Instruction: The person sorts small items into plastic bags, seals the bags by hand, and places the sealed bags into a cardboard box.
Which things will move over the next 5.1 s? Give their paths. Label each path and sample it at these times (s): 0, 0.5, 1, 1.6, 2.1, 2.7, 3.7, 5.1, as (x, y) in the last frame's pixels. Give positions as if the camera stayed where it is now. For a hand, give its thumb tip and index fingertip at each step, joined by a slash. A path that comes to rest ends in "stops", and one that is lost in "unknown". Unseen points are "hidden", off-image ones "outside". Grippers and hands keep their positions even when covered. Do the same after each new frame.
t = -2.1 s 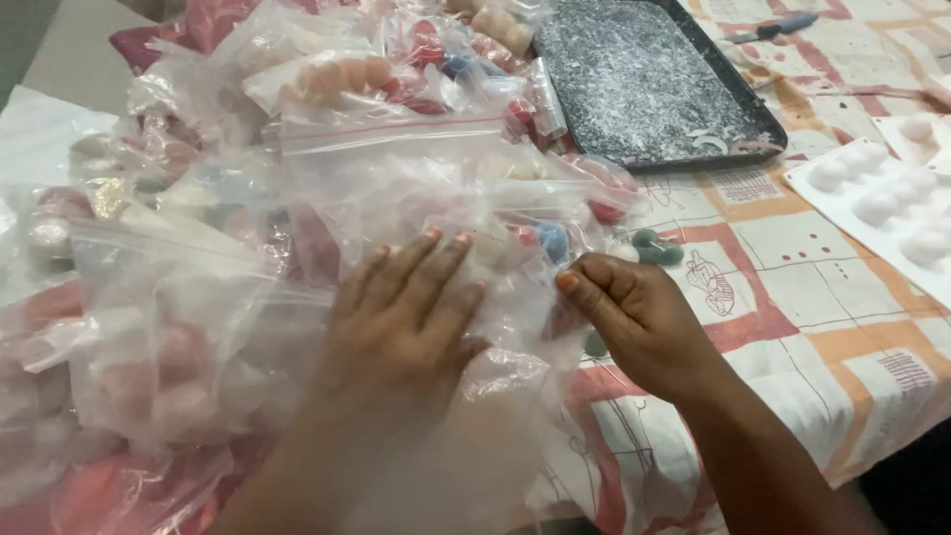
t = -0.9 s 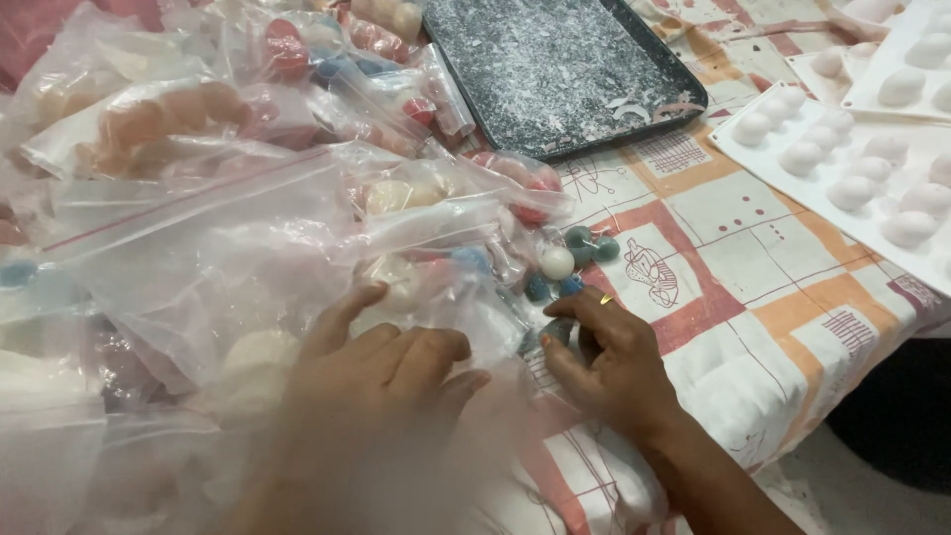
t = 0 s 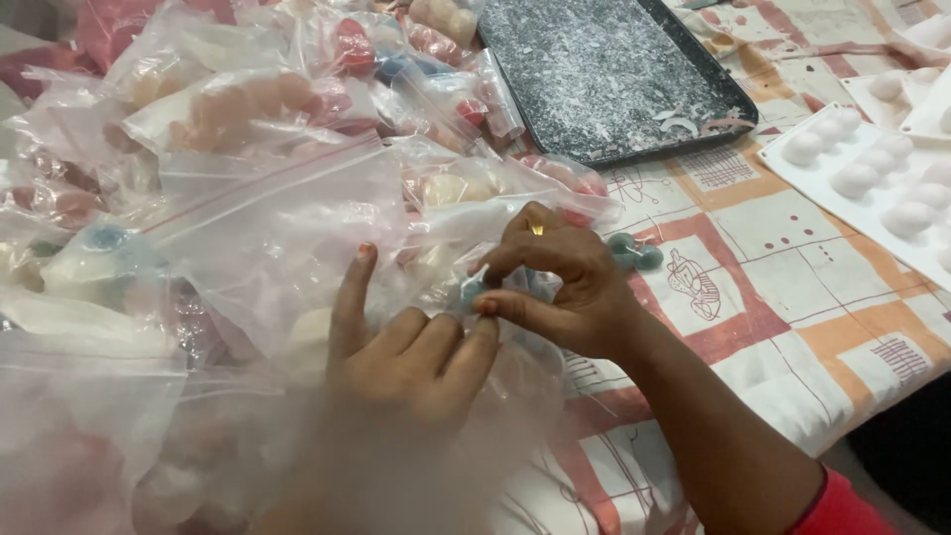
clear zip bag for blue, green and white candles: (490, 386) (496, 378) (499, 382) (497, 385) (496, 379) (505, 361) (496, 376) (507, 373)
small teal candle: (475, 293) (473, 375) (474, 378) (472, 377) hidden hidden hidden hidden
white ball candle: (557, 251) (557, 251) (557, 251) (587, 259) (448, 256) (497, 344) (489, 352) (509, 356)
left hand: (465, 362)/(476, 336) (459, 330)/(456, 327) (454, 317)/(476, 303) (457, 321)/(472, 286) (460, 324)/(459, 301) (461, 305)/(451, 291) (453, 318)/(454, 292) (474, 317)/(479, 287)
right hand: (481, 309)/(488, 284) (644, 184)/(627, 183) (606, 279)/(623, 270) (584, 268)/(606, 250) (463, 282)/(445, 245) (494, 269)/(487, 256) (559, 332)/(546, 296) (592, 298)/(608, 284)

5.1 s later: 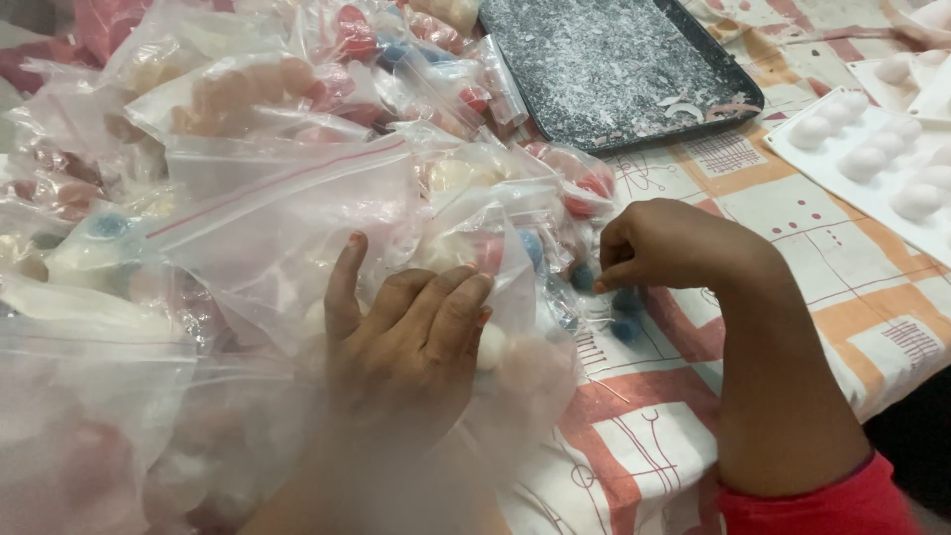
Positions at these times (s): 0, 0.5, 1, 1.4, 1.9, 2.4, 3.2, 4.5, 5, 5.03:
small blue candle: (589, 287) (589, 287) (589, 287) (570, 285) (496, 201) (463, 288) (472, 328) hidden hidden hidden
blue and green candle bunch: (584, 278) hidden hidden hidden hidden hidden hidden (510, 243) (497, 257) (497, 257)
left hand: (475, 307)/(479, 277) (476, 304)/(477, 277) (472, 311)/(472, 281) (469, 312)/(472, 277) (473, 315)/(491, 288) (478, 313)/(495, 290) (455, 296)/(460, 276) (485, 319)/(505, 286) (484, 307)/(500, 283) (485, 305)/(500, 285)
right hand: (600, 291)/(618, 277) (583, 318)/(575, 290) (586, 290)/(589, 272) (593, 308)/(584, 285) (521, 255)/(536, 218) (537, 250)/(518, 233) (590, 307)/(579, 277) (533, 235)/(504, 217) (525, 255)/(513, 219) (524, 259)/(511, 220)

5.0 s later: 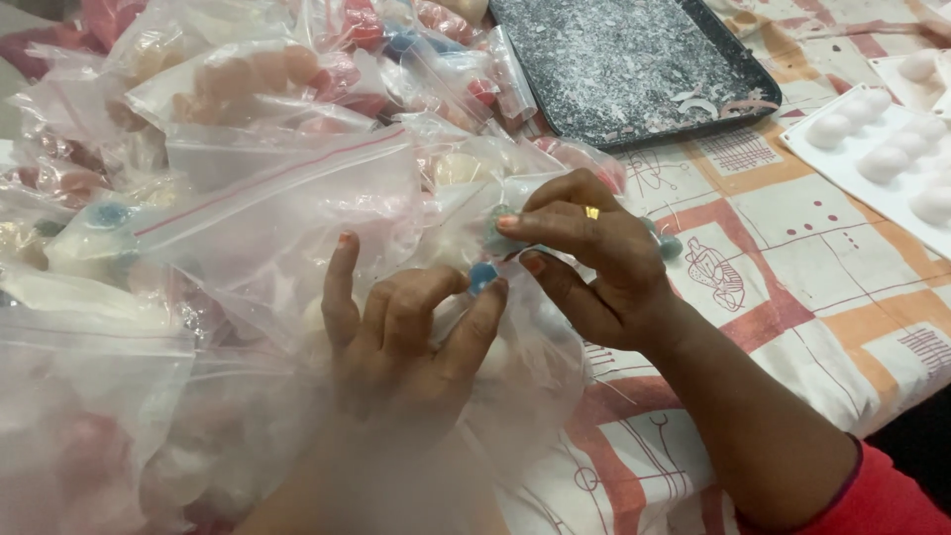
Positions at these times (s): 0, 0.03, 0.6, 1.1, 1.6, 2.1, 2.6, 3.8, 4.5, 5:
blue and green candle bunch: (492, 256) (492, 255) (504, 289) (514, 314) (515, 318) hidden hidden hidden hidden hidden
grey-green candle pair: (663, 244) (663, 244) (646, 240) (639, 239) (649, 195) (517, 257) (520, 259) (512, 316) (524, 312) (526, 311)
small blue candle: (602, 317) (602, 317) (602, 317) (602, 317) (602, 317) (602, 317) (602, 317) (599, 308) (508, 241) (484, 261)
left hand: (479, 305)/(495, 281) (480, 303)/(495, 283) (481, 305)/(487, 301) (485, 301)/(497, 296) (480, 308)/(498, 290) (492, 311)/(499, 290) (482, 298)/(490, 296) (473, 308)/(482, 296) (482, 305)/(494, 290) (479, 301)/(507, 279)
right hand: (519, 254)/(508, 219) (518, 258)/(506, 219) (579, 225)/(559, 203) (632, 264)/(633, 237) (643, 202)/(648, 177) (507, 288)/(509, 233) (555, 250)/(532, 194) (596, 321)/(604, 297) (508, 271)/(529, 231) (520, 267)/(491, 248)

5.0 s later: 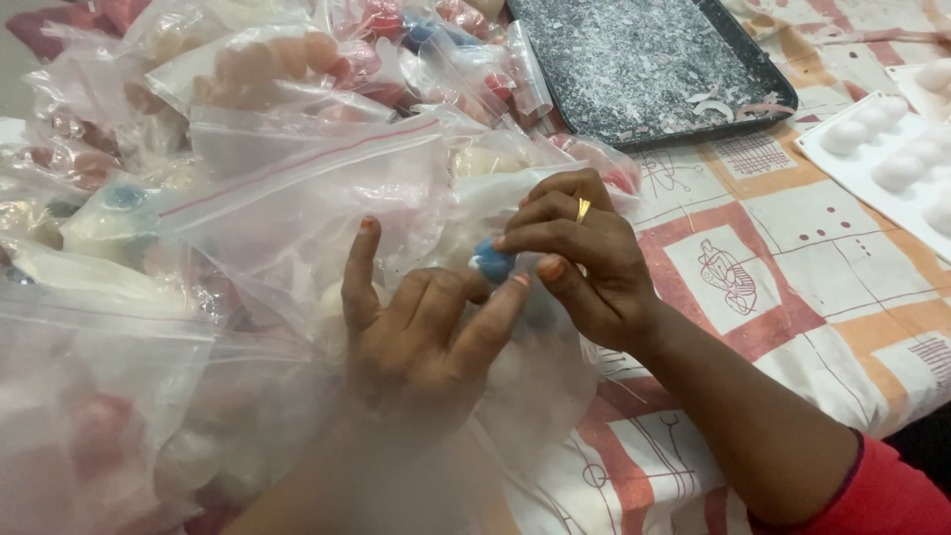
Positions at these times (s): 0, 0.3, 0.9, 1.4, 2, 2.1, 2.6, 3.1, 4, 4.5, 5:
clear zip bag for blue, green and white candles: (523, 364) (535, 351) (524, 326) (531, 300) (399, 273) (412, 278) (423, 297) (430, 276) (412, 300) (415, 331) (409, 328)
white ball candle: (506, 364) (511, 362) (514, 349) (522, 336) (393, 379) (401, 378) (405, 386) (390, 365) (338, 354) (341, 368) (344, 381)
small blue candle: hidden (490, 348) (489, 333) (437, 342) (362, 354) (374, 356) (379, 367) hidden hidden hidden hidden
small blue candle: (493, 259) (523, 299) (543, 297) (566, 286) (429, 289) (441, 280) (458, 301) (463, 275) hidden hidden hidden
left hand: (488, 298)/(518, 277) (482, 285)/(491, 260) (470, 278)/(459, 258) (525, 308)/(449, 226) (305, 264)/(312, 232) (312, 272)/(323, 242) (382, 302)/(353, 253) (388, 320)/(367, 234) (330, 284)/(305, 243) (285, 337)/(273, 355) (298, 320)/(270, 354)
right hand: (532, 266)/(502, 245) (546, 265)/(549, 251) (552, 274)/(603, 247) (578, 223)/(620, 236) (449, 225)/(422, 86) (439, 283)/(402, 187) (445, 263)/(448, 236) (466, 226)/(464, 201) (517, 264)/(501, 265) (513, 280)/(519, 313) (508, 306)/(547, 275)

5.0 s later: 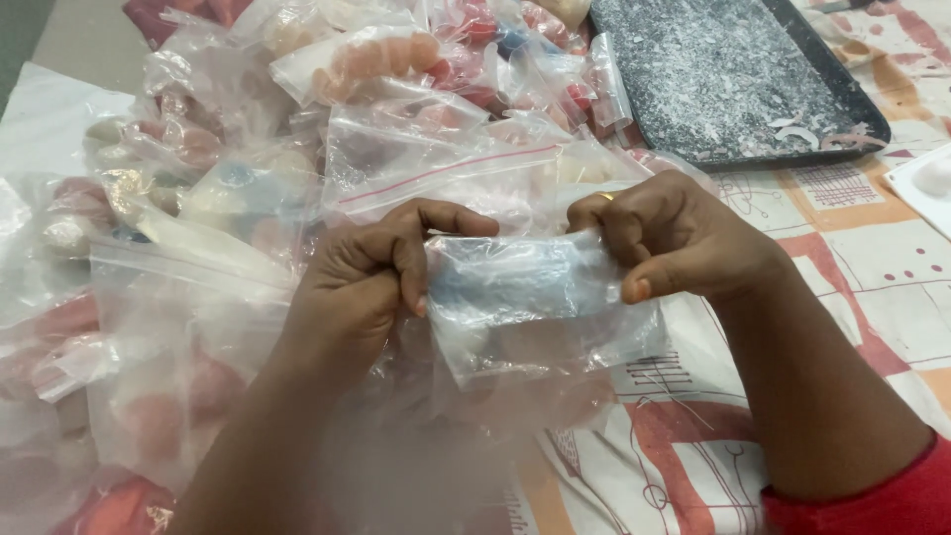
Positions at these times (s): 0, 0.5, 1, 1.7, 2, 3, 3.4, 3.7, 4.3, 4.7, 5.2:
clear zip bag for blue, green and white candles: (528, 305) (533, 304) (528, 272) (519, 254) (514, 245) hidden hidden outside outside outside outside
white ball candle: (462, 342) (470, 331) (479, 317) hidden hidden hidden hidden hidden hidden hidden hidden
left hand: (428, 281)/(408, 304) (428, 285)/(422, 313) (379, 278)/(443, 148) (490, 341)/(459, 174) (452, 313)/(451, 154) unknown
right hand: (628, 300)/(669, 276) (613, 283)/(610, 230) (627, 212)/(675, 206) (637, 205)/(677, 200) (645, 206)/(668, 216) outside unknown

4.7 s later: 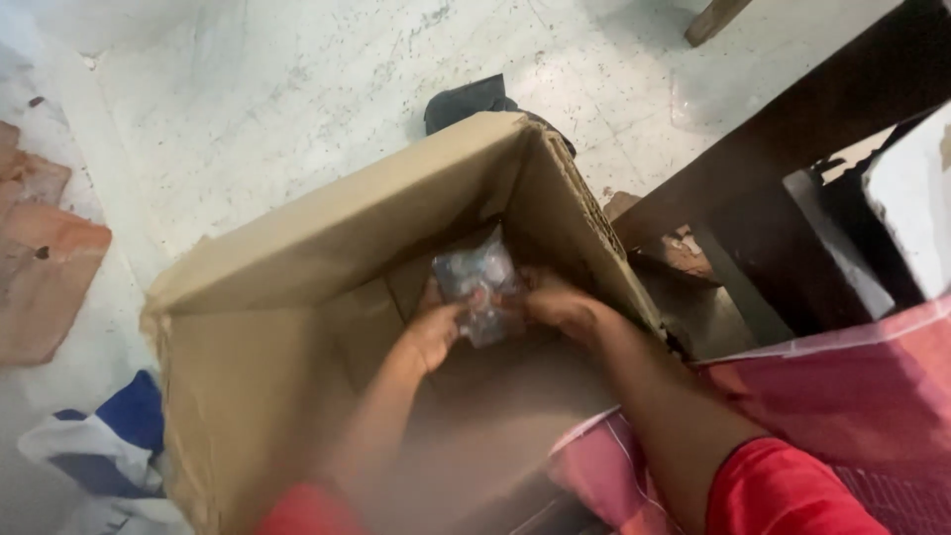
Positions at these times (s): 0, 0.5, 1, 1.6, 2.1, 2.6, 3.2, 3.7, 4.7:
clear zip bag for blue, green and white candles: (478, 290) (477, 313) (444, 268) (466, 261) hidden hidden hidden hidden hidden
left hand: (477, 294)/(460, 273) (471, 311)/(469, 307) (454, 284)/(447, 285) (480, 286)/(441, 251) (521, 235)/(494, 101) outside outside outside outside
right hand: (491, 302)/(504, 285) (484, 314)/(492, 293) (491, 310)/(490, 288) (496, 279)/(479, 257) (536, 213)/(522, 146) outside outside unknown

